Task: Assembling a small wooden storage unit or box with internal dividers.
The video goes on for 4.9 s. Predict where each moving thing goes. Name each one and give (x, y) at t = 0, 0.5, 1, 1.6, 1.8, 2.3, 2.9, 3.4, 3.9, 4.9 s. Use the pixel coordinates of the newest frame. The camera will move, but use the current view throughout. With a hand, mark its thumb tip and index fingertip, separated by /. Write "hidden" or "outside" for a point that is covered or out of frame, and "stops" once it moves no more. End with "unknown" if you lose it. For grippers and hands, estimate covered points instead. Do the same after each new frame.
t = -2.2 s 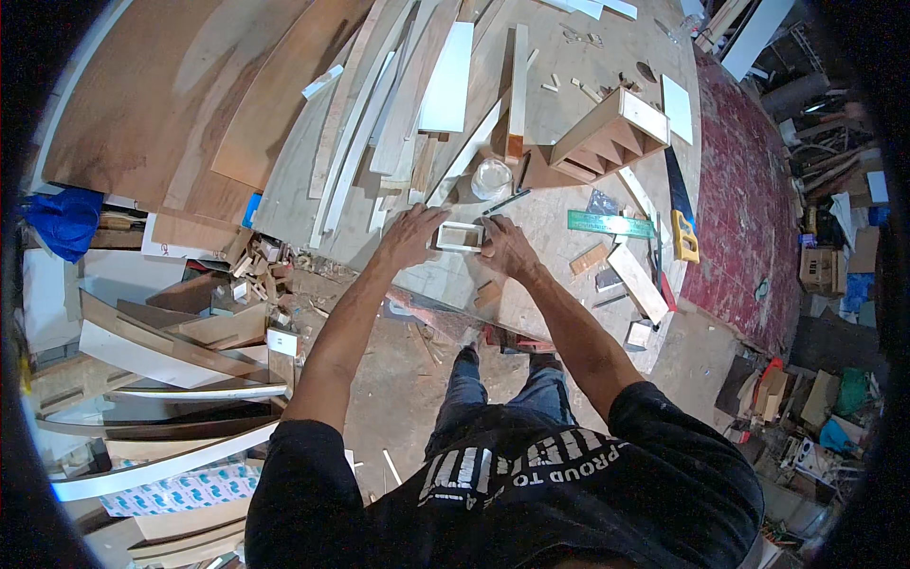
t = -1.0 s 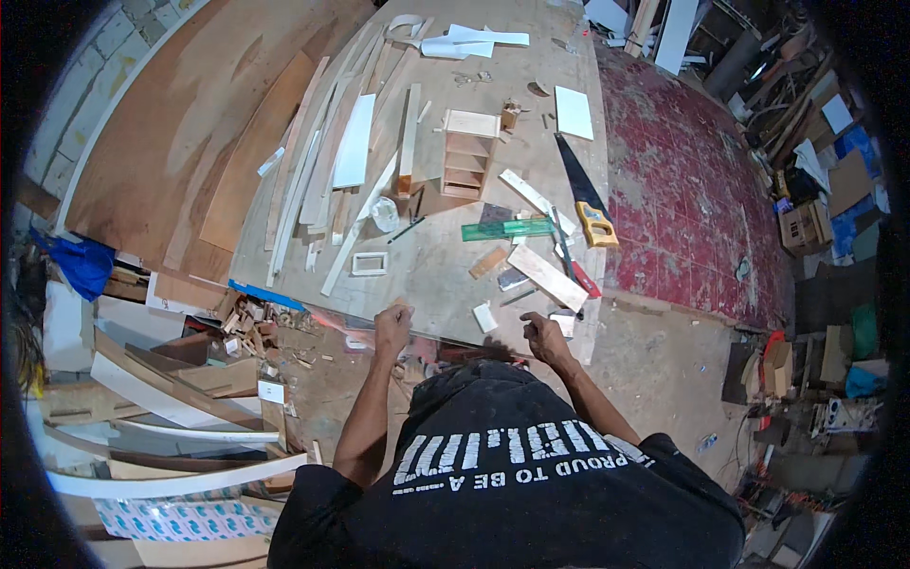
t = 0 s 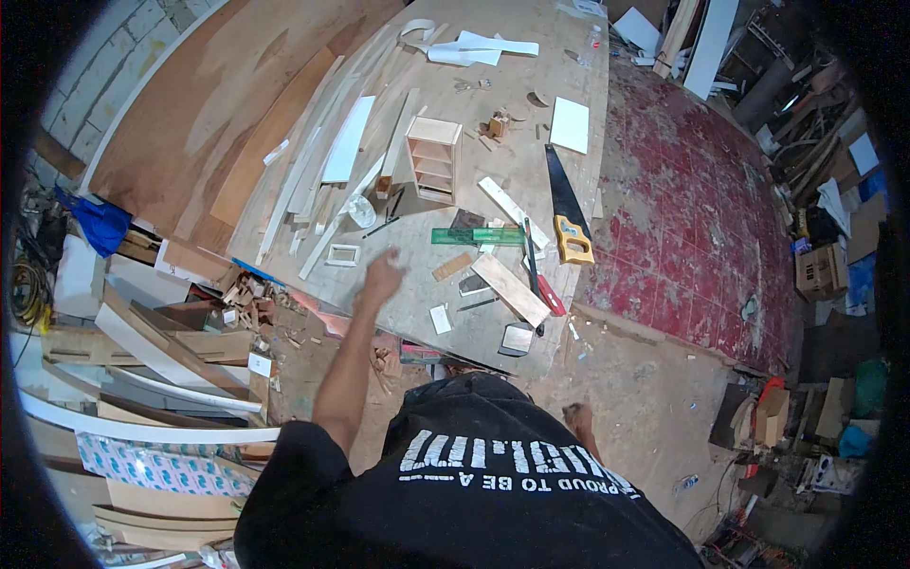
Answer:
wooden shelf unit with dividers: (434, 159) (425, 161) (421, 162) (405, 151) (405, 149) (402, 154) (402, 154) (411, 146) (411, 149) (420, 180)
left hand: (390, 274)/(379, 255) (395, 176)/(401, 133) (407, 178)/(404, 150) (408, 172)/(381, 159) (413, 172)/(384, 158) (394, 226)/(386, 222) (407, 239)/(398, 241) (431, 169)/(385, 165) (426, 178)/(384, 167) (397, 177)/(395, 180)
right hand: (547, 402)/(553, 405) (530, 462)/(532, 467) (548, 440)/(551, 443) (559, 411)/(558, 413) (566, 420)/(565, 421) (571, 394)/(572, 398) (571, 385)/(569, 386) (573, 385)/(570, 388) (570, 400)/(569, 402) (575, 334)/(573, 338)

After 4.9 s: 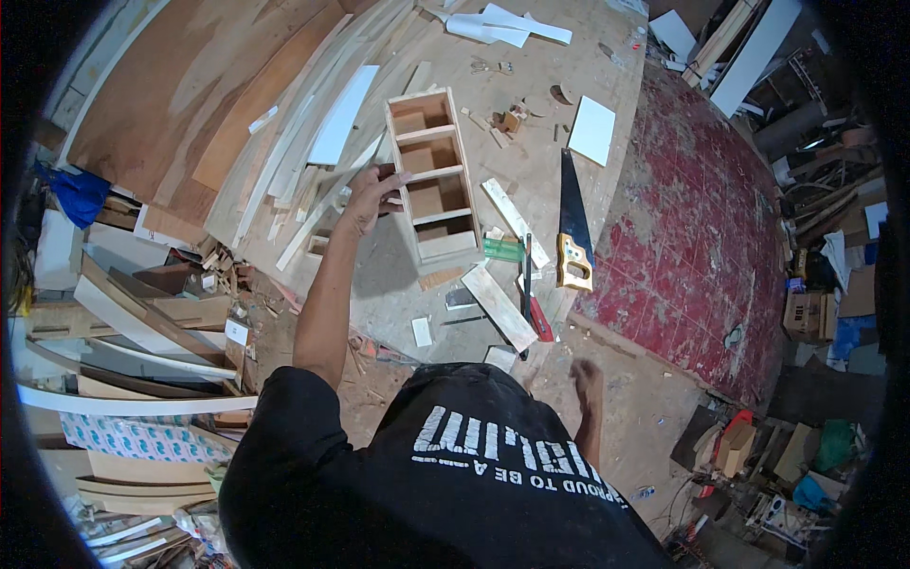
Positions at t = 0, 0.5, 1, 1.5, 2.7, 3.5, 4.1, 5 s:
wooden shelf unit with dividers: (432, 178) (457, 242) (444, 247) (449, 269) (448, 273) (443, 199) (442, 179) (433, 169)
left hand: (405, 176)/(403, 176) (428, 235)/(428, 233) (413, 265)/(420, 255) (413, 278)/(416, 262) (428, 258)/(435, 259) (420, 181)/(422, 193) (412, 155)/(407, 162) (363, 329)/(363, 317)
right hand: (571, 363)/(569, 366) (490, 268)/(484, 254) (468, 278)/(468, 265) (474, 266)/(467, 262) (480, 268)/(472, 268) (456, 201)/(452, 206) (462, 186)/(461, 189) (433, 199)/(430, 192)

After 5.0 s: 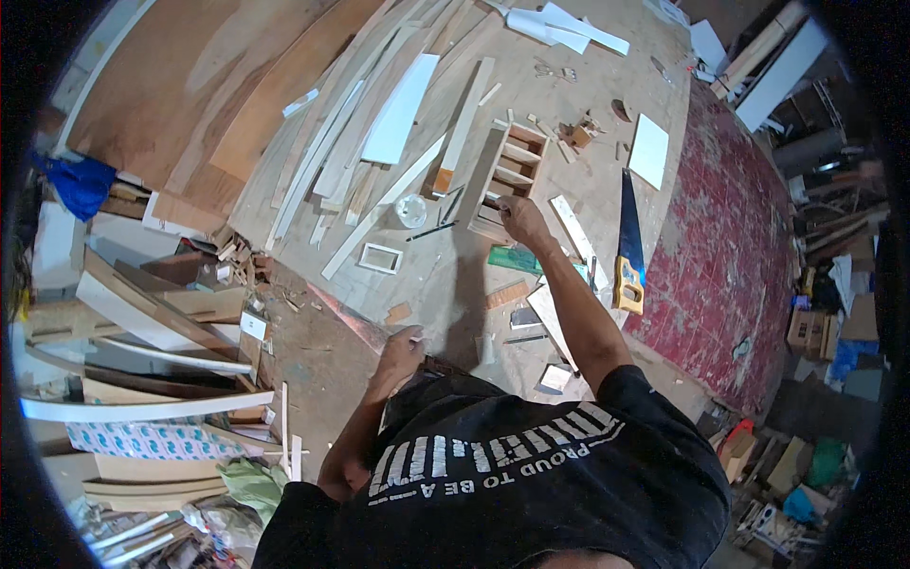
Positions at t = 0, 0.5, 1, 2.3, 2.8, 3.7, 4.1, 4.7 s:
small rectangular wooden drawer frame: hidden hidden (500, 209) (390, 317) (371, 303) (360, 290) (374, 296) (372, 295)
left hand: (422, 342)/(420, 329) (410, 363)/(405, 354) (429, 319)/(425, 305) (393, 333)/(381, 299) (382, 316)/(363, 293) (370, 305)/(349, 281) (364, 306)/(360, 272) (337, 286)/(323, 276)
right hand: (502, 211)/(499, 202) (503, 214)/(496, 209) (515, 205)/(501, 200) (413, 330)/(400, 297) (419, 322)/(402, 282) (532, 368)/(544, 338) (532, 375)/(545, 350) (514, 325)/(516, 316)

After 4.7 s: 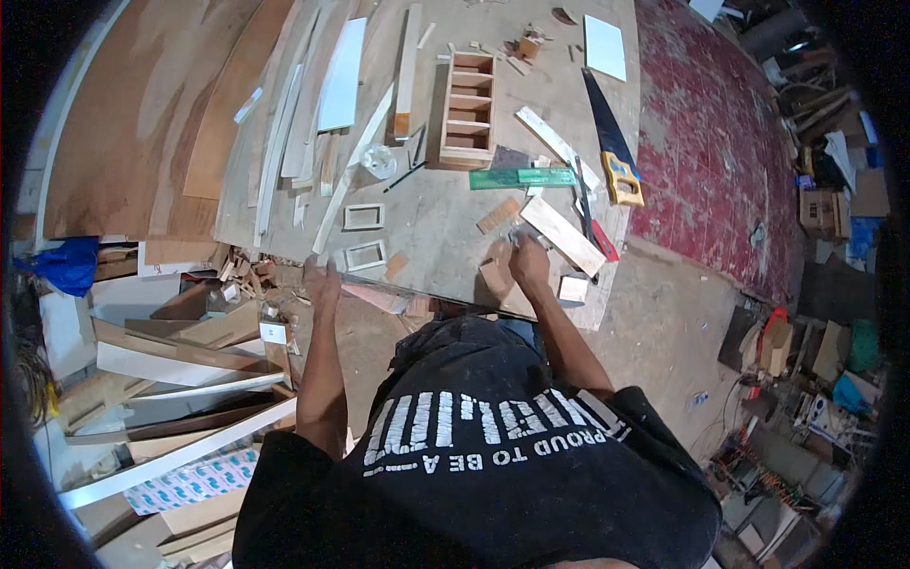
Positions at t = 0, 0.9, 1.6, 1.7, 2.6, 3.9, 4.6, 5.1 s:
small white wood piece: (490, 278) (490, 278) (490, 278) (490, 278) (490, 278) (322, 236) (331, 207) (336, 209)
flat brown wood strip: (498, 215) (478, 230) (399, 207) (397, 206) (448, 223) (406, 213) (401, 207) (392, 204)
small brown wood piece: (395, 265) hidden (343, 214) (342, 214) hidden (492, 230) stops
left hand: (330, 260)/(314, 254) (410, 282)/(409, 266) (348, 214)/(344, 211) (349, 215)/(344, 211) (386, 246)/(386, 235) (338, 245)/(320, 218) (342, 226)/(333, 197) (346, 220)/(340, 207)
right hand: (515, 247)/(515, 237) (486, 240)/(487, 234) (403, 220)/(409, 219) (400, 219)/(406, 217) (452, 236)/(459, 239) (415, 222)/(419, 214) (402, 215)/(409, 216) (393, 219)/(400, 218)

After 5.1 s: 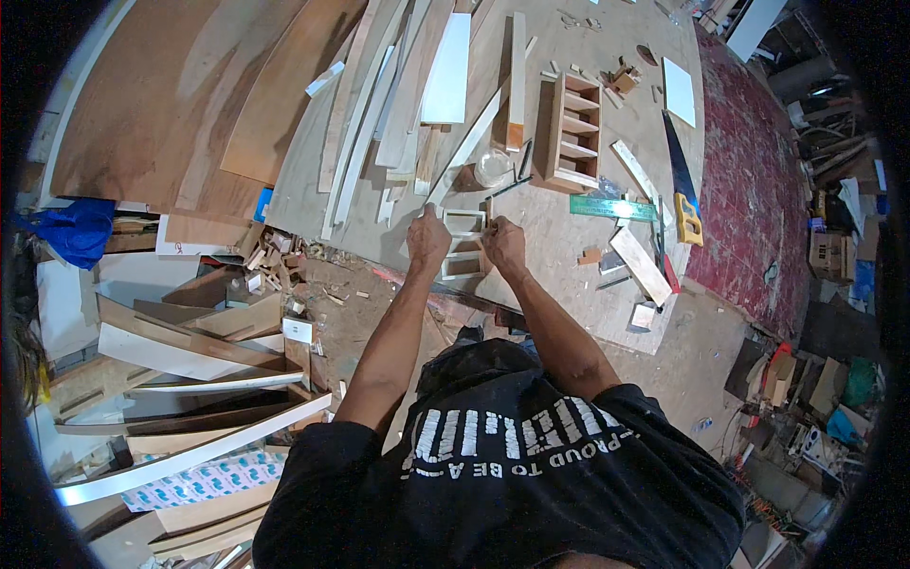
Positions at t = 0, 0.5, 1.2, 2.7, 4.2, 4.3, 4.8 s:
small white wood piece: (431, 211) (441, 213) hidden hidden hidden hidden (391, 234)
flat brown wood strip: (489, 215) (490, 215) (488, 211) (488, 209) (490, 209) (494, 208) (531, 232)
left hand: (437, 223)/(430, 209) (446, 218)/(442, 218) (448, 224)/(440, 220) (449, 224)/(440, 218) (449, 220)/(442, 219) (452, 220)/(444, 218) (392, 231)/(385, 237)
right hand: (487, 230)/(492, 229) (486, 229)/(490, 232) (479, 225)/(493, 230) (483, 224)/(494, 225) (485, 224)/(495, 223) (489, 224)/(499, 224) (530, 230)/(541, 233)

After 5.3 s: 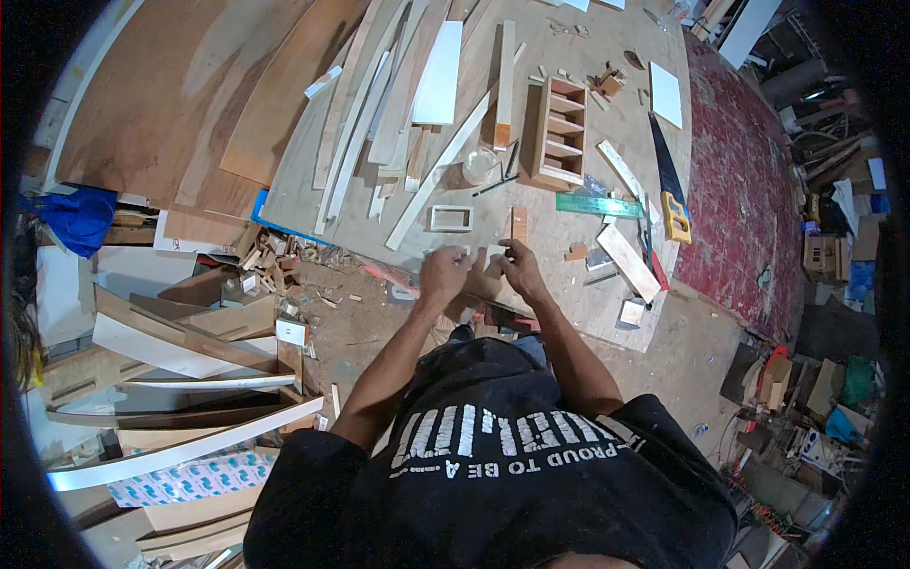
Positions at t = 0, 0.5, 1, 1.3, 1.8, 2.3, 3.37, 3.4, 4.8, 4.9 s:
small white wood piece: (496, 255) (505, 249) (513, 244) (513, 244) (513, 244) (513, 244) hidden hidden hidden hidden
left hand: (473, 257)/(466, 254) (455, 238)/(457, 206) (450, 234)/(456, 205) (449, 232)/(451, 200) (431, 224)/(426, 205) (430, 225)/(430, 207) (428, 232)/(435, 206) (429, 232)/(436, 206) (437, 235)/(439, 204) (437, 236)/(440, 205)
right hand: (495, 258)/(494, 247) (495, 232)/(493, 226) (468, 241)/(467, 234) (472, 230)/(473, 224) (473, 222)/(474, 215) (471, 221)/(474, 217) (473, 236)/(472, 207) stops

